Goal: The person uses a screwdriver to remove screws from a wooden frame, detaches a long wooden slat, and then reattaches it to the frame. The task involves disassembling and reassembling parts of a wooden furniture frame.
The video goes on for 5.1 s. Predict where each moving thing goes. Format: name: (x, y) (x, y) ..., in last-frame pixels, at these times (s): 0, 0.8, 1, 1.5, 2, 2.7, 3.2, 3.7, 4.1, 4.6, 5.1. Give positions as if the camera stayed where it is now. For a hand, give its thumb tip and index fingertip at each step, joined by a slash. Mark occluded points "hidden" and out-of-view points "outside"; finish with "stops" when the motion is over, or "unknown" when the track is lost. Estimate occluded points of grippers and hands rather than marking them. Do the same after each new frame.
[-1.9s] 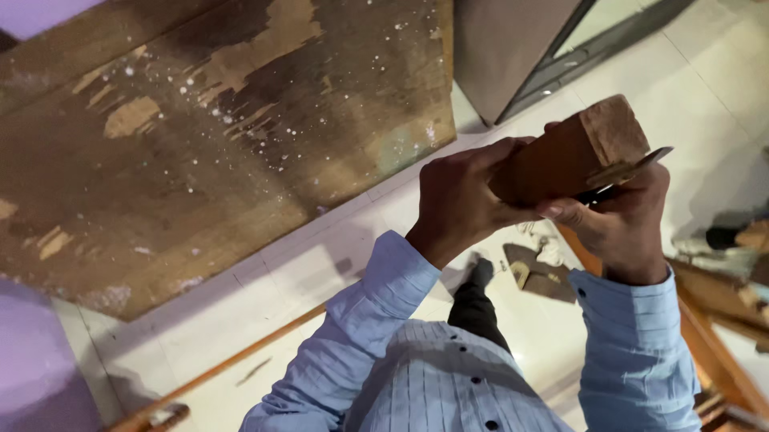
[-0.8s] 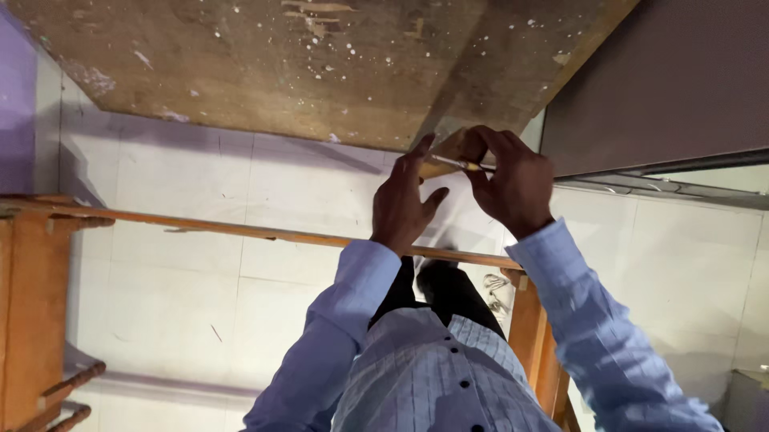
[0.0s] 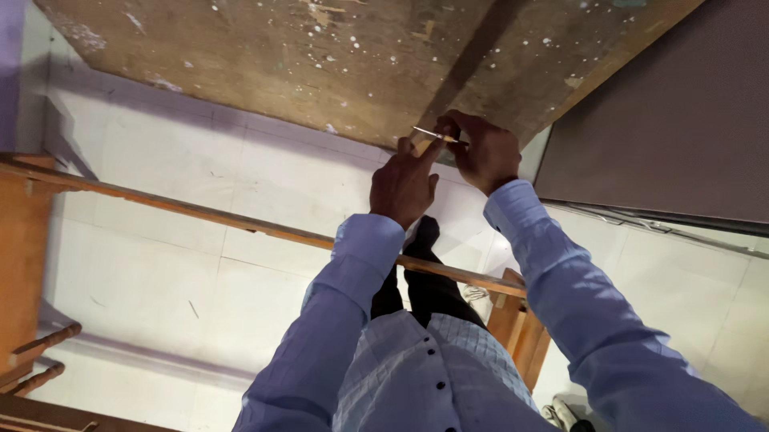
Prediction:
long wooden slat: (428, 139) (443, 102) (445, 101) (451, 127) (464, 164) (573, 209) (609, 207) (607, 207) (608, 208) (612, 208) (617, 202)
purple-handled screwdriver: (449, 139) (451, 105) (445, 90) (454, 116) (515, 173) (663, 234) (724, 233) (731, 226) (727, 229) (726, 227) (720, 249)
left hand: (434, 180)/(441, 137) (429, 135)/(445, 84) (425, 118)/(439, 83) (419, 141)/(450, 106) (476, 190)/(518, 166) (612, 250)/(666, 223) (659, 246)/(712, 209) (658, 274)/(677, 217) (642, 273)/(654, 219) (635, 272)/(645, 217) (648, 266)/(637, 235)
right hand: (448, 142)/(443, 121) (463, 112)/(457, 82) (458, 97)/(451, 68) (447, 118)/(470, 105) (507, 170)/(523, 162) (651, 221)/(667, 220) (697, 219)/(733, 230) (711, 220)/(747, 231) (705, 221)/(740, 231) (710, 211)/(754, 230) (709, 239)/(731, 249)

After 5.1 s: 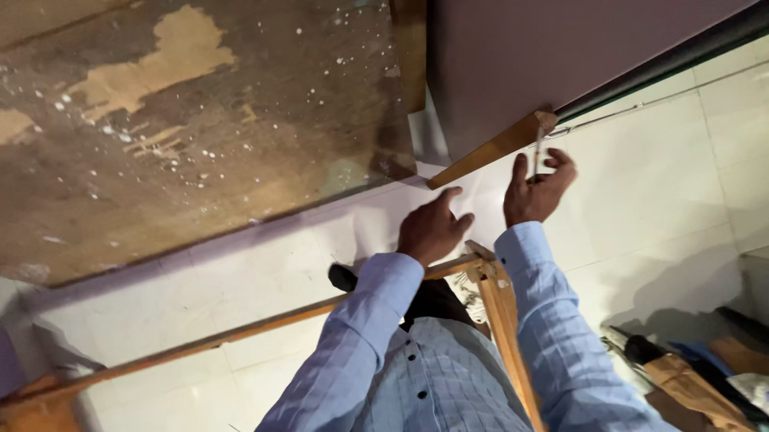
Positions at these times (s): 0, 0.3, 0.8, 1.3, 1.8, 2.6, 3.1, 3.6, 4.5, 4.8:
purple-handled screwdriver: (537, 161) (483, 150) (306, 227) outside outside outside outside outside outside outside
left hand: (470, 220)/(457, 194) (420, 207)/(401, 186) (235, 301)/(198, 279) outside outside outside outside outside outside outside
right hand: (520, 159)/(548, 154) (480, 142)/(471, 141) (305, 236)/(291, 205) outside outside outside outside outside outside outside

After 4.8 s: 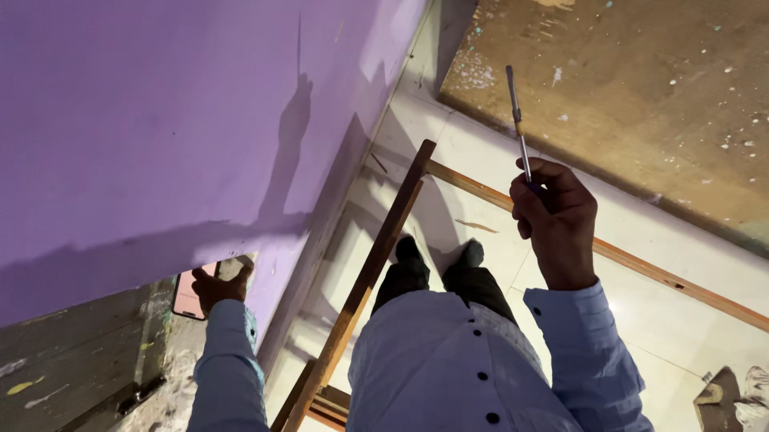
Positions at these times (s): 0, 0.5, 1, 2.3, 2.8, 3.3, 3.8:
purple-handled screwdriver: (523, 146) (517, 156) (516, 154) (492, 157) (459, 231) (509, 280) (647, 293)
left hand: (253, 265)/(193, 266) (250, 270)/(192, 265) (250, 270)/(191, 266) (287, 256)/(266, 257) (398, 199)/(412, 195) (451, 262)/(452, 253) (518, 307)/(510, 277)
right hand: (517, 185)/(521, 168) (512, 193)/(516, 176) (513, 192)/(517, 174) (498, 197)/(494, 176) (474, 257)/(477, 239) (526, 307)/(533, 284) (641, 341)/(655, 309)

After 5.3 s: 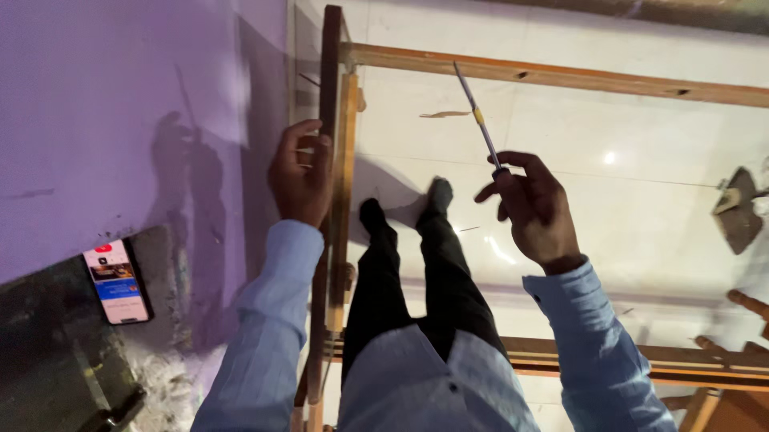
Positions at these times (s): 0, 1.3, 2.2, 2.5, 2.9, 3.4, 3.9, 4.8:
purple-handled screwdriver: (487, 138) (365, 82) (369, 93) (365, 82) (382, 85) (364, 78) (355, 84) (362, 98)
left hand: (325, 139)/(318, 125) (343, 125)/(323, 118) stops
right hand: (501, 176)/(493, 160) (372, 90)/(368, 94) (371, 107)/(373, 95) (371, 100)/(370, 85) (388, 100)/(387, 90) (371, 95)/(366, 80) (351, 91)/(354, 85) (363, 103)/(364, 97)

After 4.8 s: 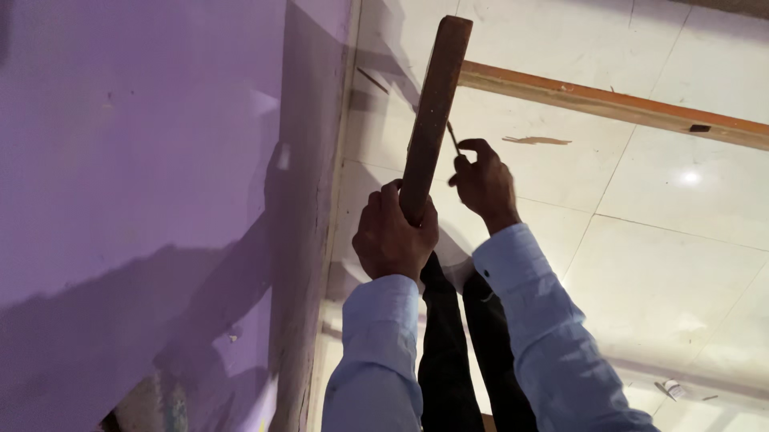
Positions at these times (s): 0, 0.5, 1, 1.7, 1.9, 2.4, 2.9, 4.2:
purple-handled screwdriver: (455, 144) (481, 114) (486, 113) (484, 114) (483, 126) (493, 139) (440, 173) (456, 144)
right hand: (458, 153)/(458, 141) (493, 128)/(489, 120) (504, 130)/(498, 122) (493, 128)/(495, 120) (496, 149)/(493, 140) (484, 169)/(491, 162) (428, 217)/(448, 182) (449, 177)/(461, 148)

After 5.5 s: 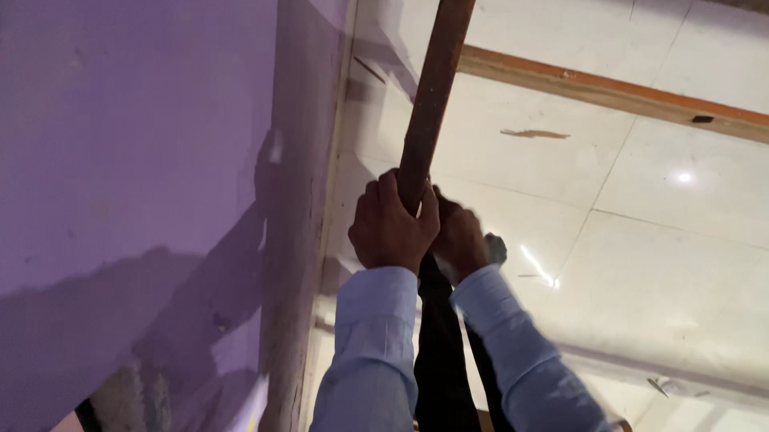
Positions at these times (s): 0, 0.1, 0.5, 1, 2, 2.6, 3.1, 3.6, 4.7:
purple-handled screwdriver: (431, 185) (437, 181) (440, 193) (445, 209) outside hidden hidden hidden hidden
left hand: (428, 185)/(401, 177) (425, 183)/(401, 179) (430, 187)/(400, 178) (433, 183)/(396, 159) outside unknown
right hand: (419, 216)/(427, 187) (443, 207)/(439, 180) (424, 232)/(429, 216) (438, 230)/(439, 205) outside unknown

